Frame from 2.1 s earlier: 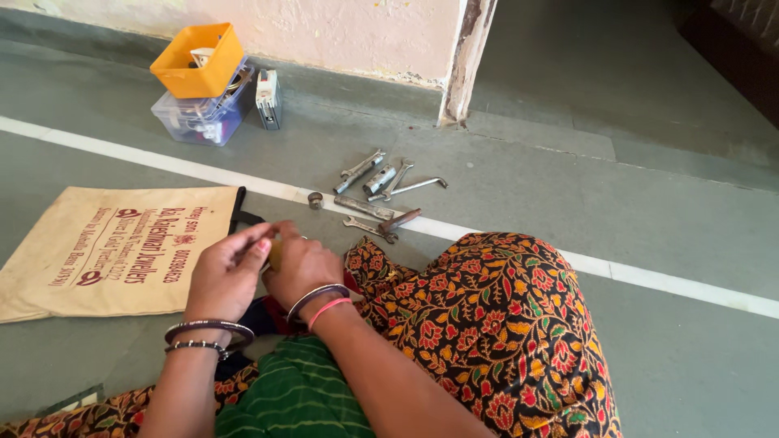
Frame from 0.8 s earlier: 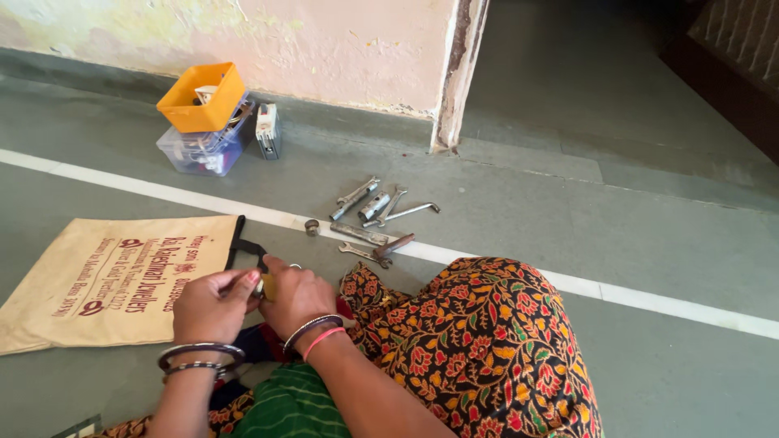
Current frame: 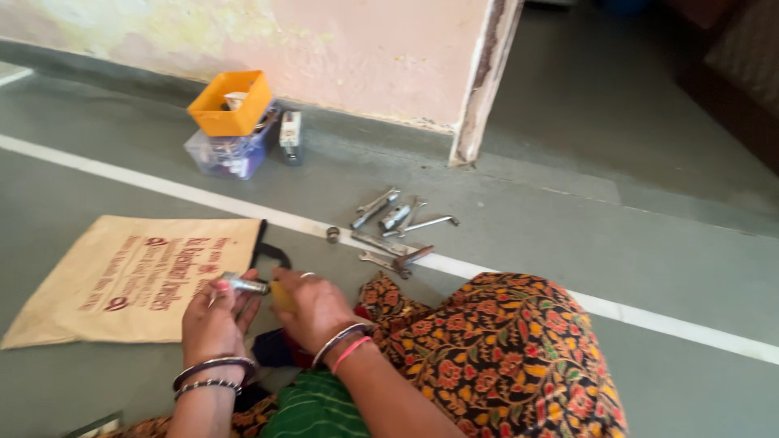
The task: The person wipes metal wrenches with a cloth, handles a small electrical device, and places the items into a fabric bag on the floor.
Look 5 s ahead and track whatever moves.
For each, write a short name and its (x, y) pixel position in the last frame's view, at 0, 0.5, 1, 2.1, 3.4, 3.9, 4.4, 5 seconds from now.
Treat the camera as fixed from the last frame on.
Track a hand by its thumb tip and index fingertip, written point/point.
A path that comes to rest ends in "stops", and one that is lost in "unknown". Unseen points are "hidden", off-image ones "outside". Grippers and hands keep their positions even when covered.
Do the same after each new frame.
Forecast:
multicolored striped cloth: (280, 322) (289, 328) (266, 310) (296, 317) (328, 328) (287, 373) (305, 367) (289, 345)
spark plug: (243, 285) (270, 282) hidden (287, 303) hidden hidden hidden (267, 310)
left hand: (222, 279)/(233, 279) (274, 289)/(285, 282) (261, 305)/(271, 307) (286, 288)/(294, 297) (216, 302)/(234, 315) (274, 299)/(266, 330) (262, 309)/(263, 338) (238, 291)/(246, 322)
right hand: (275, 305)/(278, 262) (287, 275)/(281, 265) (258, 297)/(245, 268) (298, 256)/(305, 257) (222, 345)/(218, 306) (289, 304)/(296, 319) (268, 300)/(290, 321) (290, 288)/(303, 302)

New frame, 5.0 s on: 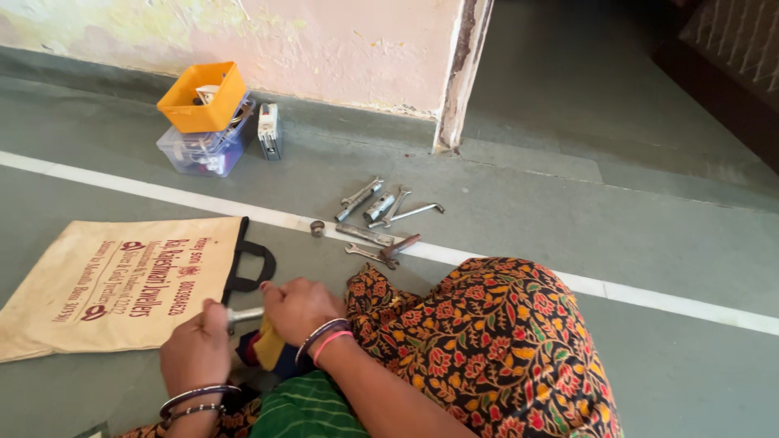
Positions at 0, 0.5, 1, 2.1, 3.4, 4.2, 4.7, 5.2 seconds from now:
multicolored striped cloth: (270, 350) (272, 342) (274, 347) (255, 355) (331, 309) (329, 290) (314, 295) (281, 304)
spark plug: (245, 315) (253, 279) (263, 287) hidden hidden hidden hidden hidden
long dull steel tube wrench: (364, 234) (364, 234) (364, 234) (364, 234) (364, 234) hidden hidden (239, 271)
left hand: (212, 298)/(224, 329) (233, 274)/(225, 293) (230, 298)/(221, 290) (217, 285)/(203, 272) (324, 269)/(325, 245) (308, 249)/(310, 239) (290, 242)/(307, 257) (203, 220)/(239, 238)
right hand: (268, 291)/(283, 305) (273, 284)/(270, 287) (270, 288)/(266, 287) (226, 292)/(230, 286) (344, 259)/(349, 241) (325, 215)/(322, 214) (310, 231)/(308, 231) (298, 223)/(302, 204)

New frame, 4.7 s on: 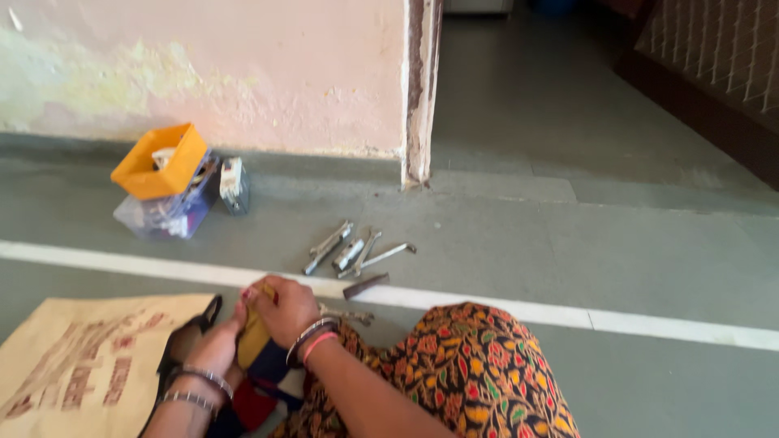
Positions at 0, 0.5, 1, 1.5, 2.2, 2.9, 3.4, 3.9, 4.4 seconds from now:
multicolored striped cloth: (259, 363) (199, 391) outside outside outside outside outside outside outside
long dull steel tube wrench: hidden (172, 346) hidden hidden outside outside outside outside outside
left hand: (239, 302)/(262, 313) (129, 295)/(176, 307) outside outside outside outside outside outside outside
right hand: (251, 292)/(251, 291) (212, 297)/(223, 272) outside outside outside outside outside outside outside

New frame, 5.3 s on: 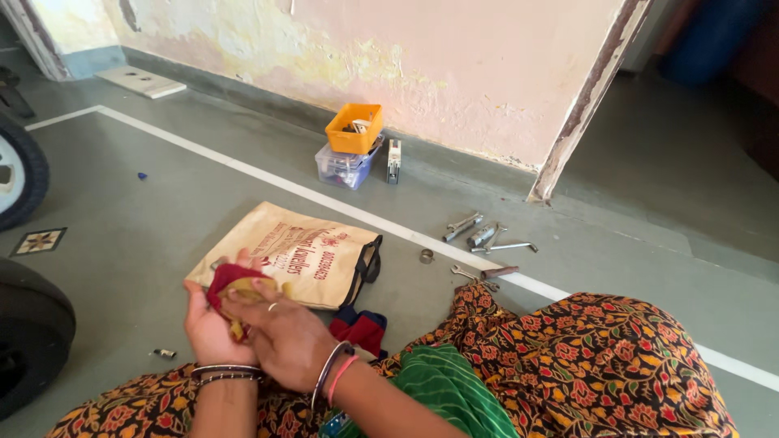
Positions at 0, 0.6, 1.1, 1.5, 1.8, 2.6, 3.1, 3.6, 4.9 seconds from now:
multicolored striped cloth: (250, 294) (332, 324) (307, 333) (310, 335) (293, 349) (298, 345) (294, 346) (298, 350) (363, 310)
long dull steel tube wrench: (223, 270) hidden hidden hidden (283, 264) hidden hidden (276, 276) hidden
left hand: (184, 281)/(228, 258) (189, 280)/(233, 248) (215, 282)/(247, 262) (233, 257)/(270, 241) (274, 274)/(283, 261) (274, 270)/(281, 270) (258, 265)/(261, 271) (264, 274)/(272, 262) (352, 237)/(362, 240)
right hand: (252, 332)/(222, 304) (218, 276)/(208, 248) (246, 298)/(248, 256) (253, 280)/(266, 282) (299, 274)/(289, 297) (294, 279)/(294, 286) (282, 291)/(283, 296) (309, 286)/(309, 289) (380, 221)/(368, 247)

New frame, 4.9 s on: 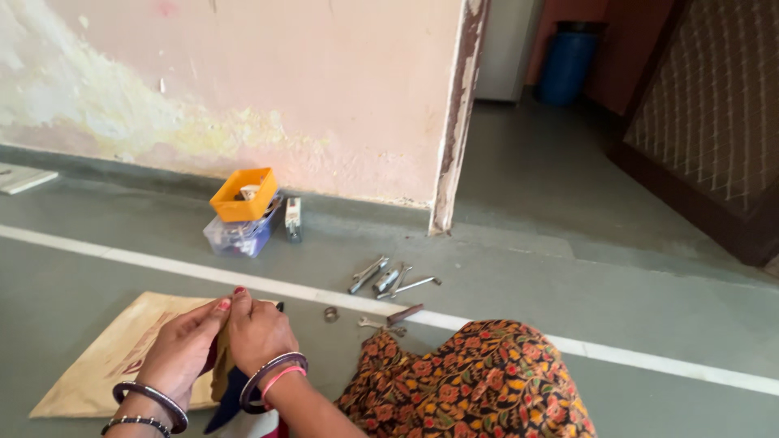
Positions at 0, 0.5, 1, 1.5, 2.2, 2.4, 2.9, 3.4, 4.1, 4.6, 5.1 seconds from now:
multicolored striped cloth: (231, 389) (332, 333) (341, 327) (339, 354) (323, 381) (322, 381) (319, 379) (313, 381) (290, 392) (297, 355) (388, 329)
long dull steel tube wrench: hidden hidden (308, 295) (303, 308) (302, 317) (300, 316) (295, 319) (293, 322) (246, 311) hidden hidden
beige printed fabric bag with black handles: (134, 353) (134, 353) (134, 353) (134, 353) (187, 344) (184, 340) (177, 340) (172, 339) (163, 341) (168, 340) (244, 318)
left hand: (223, 307)/(239, 306) (279, 258)/(291, 258) (287, 291)/(297, 290) (280, 302)/(287, 301) (285, 329)/(280, 307) (278, 328)/(284, 307) (274, 339)/(258, 323) (244, 289)/(245, 306) (246, 301)/(226, 304) (270, 315)/(238, 292) (363, 304)/(350, 285)
right hand: (240, 288)/(238, 316) (300, 257)/(303, 269) (328, 289)/(331, 297) (322, 307)/(325, 317) (318, 318)/(320, 328) (317, 317)/(318, 328) (313, 318)/(314, 328) (311, 321)/(313, 331) (257, 325)/(250, 325) (290, 312)/(282, 308) (382, 295)/(392, 295)

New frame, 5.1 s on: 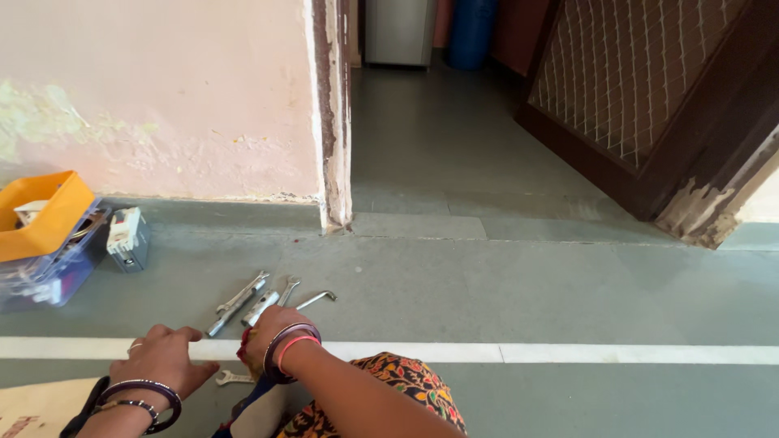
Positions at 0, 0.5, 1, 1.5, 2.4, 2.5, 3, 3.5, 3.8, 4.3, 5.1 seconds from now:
multicolored striped cloth: (258, 402) (277, 364) (261, 358) (238, 296) (231, 397) (226, 399) (184, 405) outside outside outside outside
slim shiny steel tube wrench: (235, 308) (235, 308) (248, 304) (245, 307) (238, 315) (233, 309) (187, 330) (139, 317) (152, 321) (118, 346) (116, 332)
left hand: (216, 371)/(199, 341) (238, 339)/(222, 305) (233, 334)/(226, 317) (221, 326)/(228, 317) (216, 368)/(245, 345) (202, 353)/(212, 347) (172, 305)/(208, 302) (148, 295)/(163, 304) (135, 306)/(170, 309) (127, 323)/(139, 332) (125, 321)/(128, 332)
right hand: (245, 354)/(266, 344) (273, 329)/(277, 315) (256, 329)/(266, 310) (247, 285)/(240, 273) (238, 310)/(246, 296) (233, 308)/(230, 313) (200, 315)/(184, 359) (140, 369)/(170, 325) (157, 336)/(161, 339) (135, 377)/(165, 365) (134, 355)/(165, 349)

